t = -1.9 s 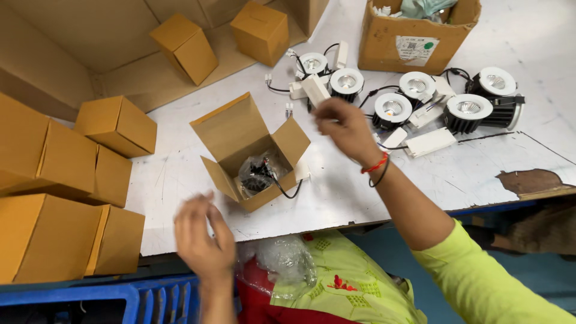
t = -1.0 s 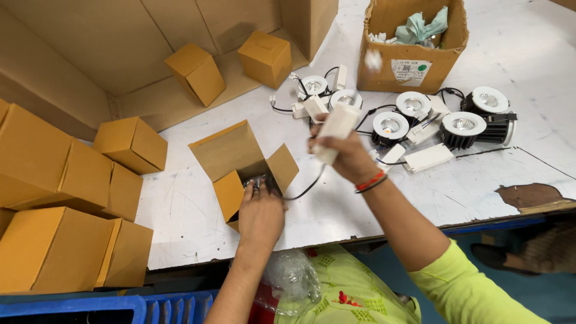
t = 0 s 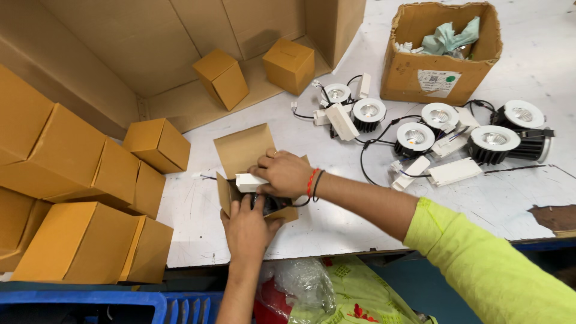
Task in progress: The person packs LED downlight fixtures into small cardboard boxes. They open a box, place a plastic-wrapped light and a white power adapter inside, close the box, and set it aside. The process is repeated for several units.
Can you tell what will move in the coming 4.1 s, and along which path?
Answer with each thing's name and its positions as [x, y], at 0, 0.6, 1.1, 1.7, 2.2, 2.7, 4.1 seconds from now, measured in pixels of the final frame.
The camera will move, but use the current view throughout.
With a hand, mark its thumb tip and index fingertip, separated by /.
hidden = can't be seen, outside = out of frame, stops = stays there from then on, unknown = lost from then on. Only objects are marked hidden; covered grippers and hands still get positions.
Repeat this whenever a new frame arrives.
small brown cardboard box: [258, 191] [255, 192] [261, 195] [262, 198] [271, 197] [291, 205] [295, 207]
white power adapter: [253, 183] [248, 190] [248, 194] [253, 190] [259, 191] [301, 192] hidden
left hand: [281, 223]/[261, 195] [272, 222]/[259, 214] [274, 224]/[259, 216] [237, 195]/[200, 183] [244, 195]/[239, 182] [272, 211]/[266, 192] [296, 218]/[260, 192]
right hand: [264, 192]/[255, 172] [264, 185]/[256, 181] [261, 195]/[259, 195] [270, 187]/[239, 157] [267, 196]/[261, 185] [344, 175]/[327, 168] [322, 220]/[310, 206]

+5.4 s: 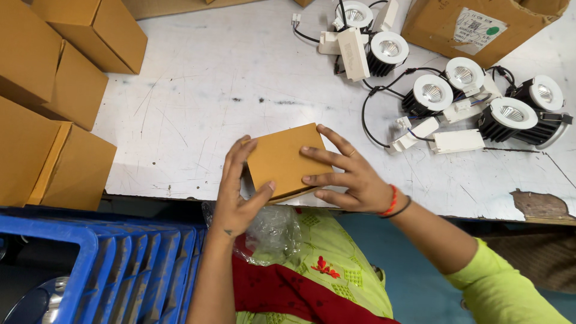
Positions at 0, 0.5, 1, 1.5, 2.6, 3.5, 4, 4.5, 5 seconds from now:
small brown cardboard box: [288, 164] [175, 161] outside outside hidden hidden hidden hidden hidden
clear plastic bag: hidden hidden hidden [321, 194] [289, 227] [291, 160] [221, 126] [214, 127] [249, 145]
black and white LED downlight: [508, 119] [508, 119] [508, 119] [508, 119] [508, 119] [508, 119] [508, 119] [508, 119] [510, 140]
white power adapter: [458, 141] [458, 141] [458, 141] [458, 141] [458, 141] [458, 141] [488, 146] [450, 171] [431, 178]
left hand: [270, 185]/[255, 144] [210, 208]/[145, 180] outside [125, 191]/[106, 193] [245, 228]/[240, 223] [258, 176]/[243, 165] [261, 140]/[247, 137] [231, 139]/[214, 126] [265, 148]/[249, 140]
right hand: [316, 196]/[305, 182] [349, 130]/[334, 117] [320, 158]/[311, 149] [310, 192]/[302, 186] [330, 191]/[322, 179] [346, 181]/[345, 154] [441, 147]/[462, 131] [482, 180]/[476, 166] [497, 146]/[529, 129]

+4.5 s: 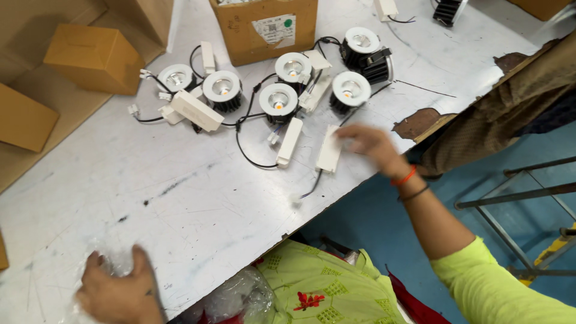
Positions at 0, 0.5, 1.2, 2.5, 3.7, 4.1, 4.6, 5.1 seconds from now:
clear plastic bag: [104, 265] [153, 253] [177, 233] [199, 253] [181, 240] [197, 236] [186, 226] [222, 149]
black and white LED downlight: [349, 93] [348, 100] [288, 207] [231, 248] [196, 244] [199, 237] [202, 224] [225, 142]
white power adapter: [330, 148] [327, 160] [297, 265] [296, 258] [287, 283] [287, 290] [298, 273] [304, 255]
left hand: [130, 261]/[103, 265] [169, 244]/[153, 246] [191, 224]/[192, 220] [216, 263]/[223, 263] [217, 264]/[198, 267] [231, 259]/[228, 265] [219, 220]/[212, 208] [107, 178]/[73, 167]
right hand: [347, 147]/[338, 136] [339, 113]/[355, 83] [314, 203]/[261, 183] [228, 272]/[221, 217] [229, 222]/[209, 224] [224, 224]/[206, 217] [222, 231]/[213, 217] [226, 154]/[230, 126]

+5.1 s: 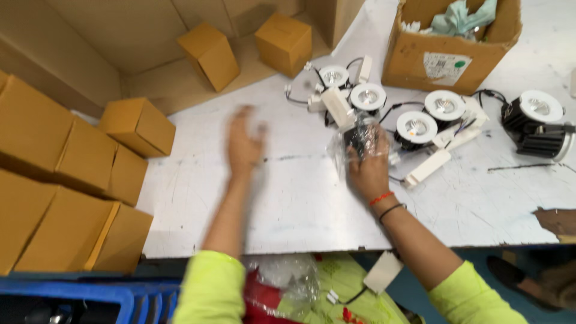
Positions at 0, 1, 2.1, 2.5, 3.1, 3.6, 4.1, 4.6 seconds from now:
white power adapter: [383, 272] [400, 267] [369, 281] stops
small brown cardboard box: [138, 127] [181, 122] [278, 183] [288, 195] [274, 197] [280, 223] [275, 233] [278, 231]
left hand: [263, 125]/[250, 107] [206, 118]/[175, 102] [323, 238]/[297, 203] [299, 254]/[291, 246] [289, 228]/[271, 220] [305, 245]/[282, 238] [307, 259]/[283, 259] [307, 252]/[282, 250]
right hand: [352, 149]/[369, 128] [359, 144]/[377, 120] [315, 166]/[304, 160] [310, 168]/[308, 160] [283, 223]/[274, 172] [298, 227]/[268, 189] [300, 253]/[259, 205] [286, 219]/[271, 202]

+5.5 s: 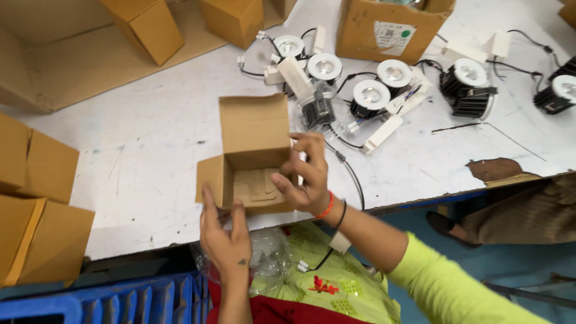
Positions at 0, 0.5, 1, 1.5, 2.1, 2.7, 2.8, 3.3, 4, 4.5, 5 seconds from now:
clear plastic bag: [316, 110] [322, 99] [328, 126] [223, 191] [230, 188] stops
black and white LED downlight: [318, 111] [323, 99] [329, 122] [225, 189] [231, 187] stops
white power adapter: [341, 241] [341, 241] [342, 243] [302, 242] [292, 235] [262, 162] [216, 153] [219, 139] [222, 161] [215, 160] [224, 156]
small brown cardboard box: [256, 176] [240, 172] [238, 179] [231, 176] [229, 176] [230, 170] [229, 176] [229, 180] [238, 175] stops
left hand: [239, 204]/[206, 187] [232, 202]/[193, 192] [234, 204]/[191, 194] [232, 205]/[191, 195] [238, 237]/[223, 225] [251, 206]/[240, 184] [245, 205]/[240, 185] [258, 184]/[231, 179] [231, 185]/[205, 186] [225, 186]/[177, 152] [224, 179]/[160, 163]
right hand: [276, 178]/[287, 171] [301, 106]/[326, 77] [331, 132]/[331, 110] [238, 195]/[225, 179] [293, 259]/[298, 236] [273, 177]/[263, 132] [232, 165]/[217, 131] [238, 134]/[214, 102] [241, 157]/[216, 142] [234, 158]/[218, 147] [243, 162]/[223, 146]

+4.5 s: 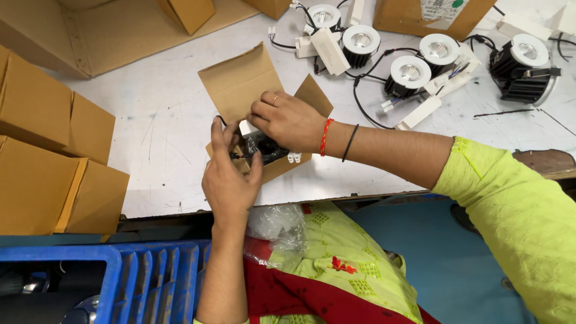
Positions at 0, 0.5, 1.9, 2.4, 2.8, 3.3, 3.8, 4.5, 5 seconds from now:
white power adapter: [249, 127] [258, 124] [267, 126] [262, 125] [262, 125] [262, 125] [262, 125] [262, 125] hidden
left hand: [257, 154]/[214, 117] [257, 147]/[199, 127] [265, 152]/[263, 146] [253, 146]/[246, 138] [245, 147]/[244, 135] [239, 142]/[238, 138] [245, 126]/[238, 116] [251, 131]/[246, 121] [238, 138]/[250, 119]
right hand: [267, 128]/[251, 116] [275, 132]/[256, 115] [316, 165]/[298, 156] [279, 155]/[264, 140] [276, 148]/[249, 119] [274, 144]/[253, 143] [271, 146]/[268, 140] [303, 126]/[294, 112] [300, 148]/[288, 137]

